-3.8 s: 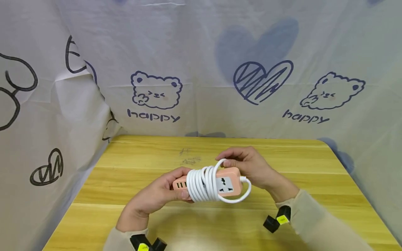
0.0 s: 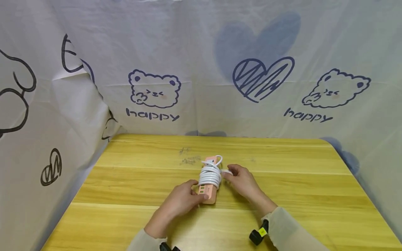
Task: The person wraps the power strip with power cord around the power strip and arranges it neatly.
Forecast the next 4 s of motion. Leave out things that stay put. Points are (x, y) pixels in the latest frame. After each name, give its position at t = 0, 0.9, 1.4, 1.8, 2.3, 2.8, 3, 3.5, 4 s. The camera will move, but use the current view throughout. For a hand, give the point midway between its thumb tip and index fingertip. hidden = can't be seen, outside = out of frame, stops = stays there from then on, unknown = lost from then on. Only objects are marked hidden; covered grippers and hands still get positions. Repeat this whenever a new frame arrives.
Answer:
left hand: (202, 185) (207, 184) (209, 187) (207, 186) (205, 184) (212, 183) (209, 181) (206, 178) (206, 177)
right hand: (223, 167) (215, 174) (215, 178) (216, 187) (221, 189) (224, 187) (216, 181) (213, 177) (215, 176)

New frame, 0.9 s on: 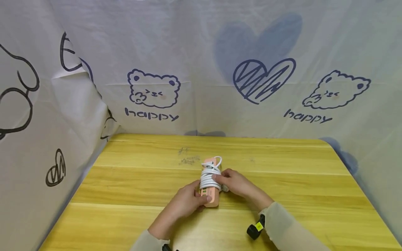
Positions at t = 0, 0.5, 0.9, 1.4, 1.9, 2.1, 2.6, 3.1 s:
right hand: (214, 175) (214, 179) (216, 187) (220, 190) (223, 188) (215, 182) (212, 177) (215, 177)

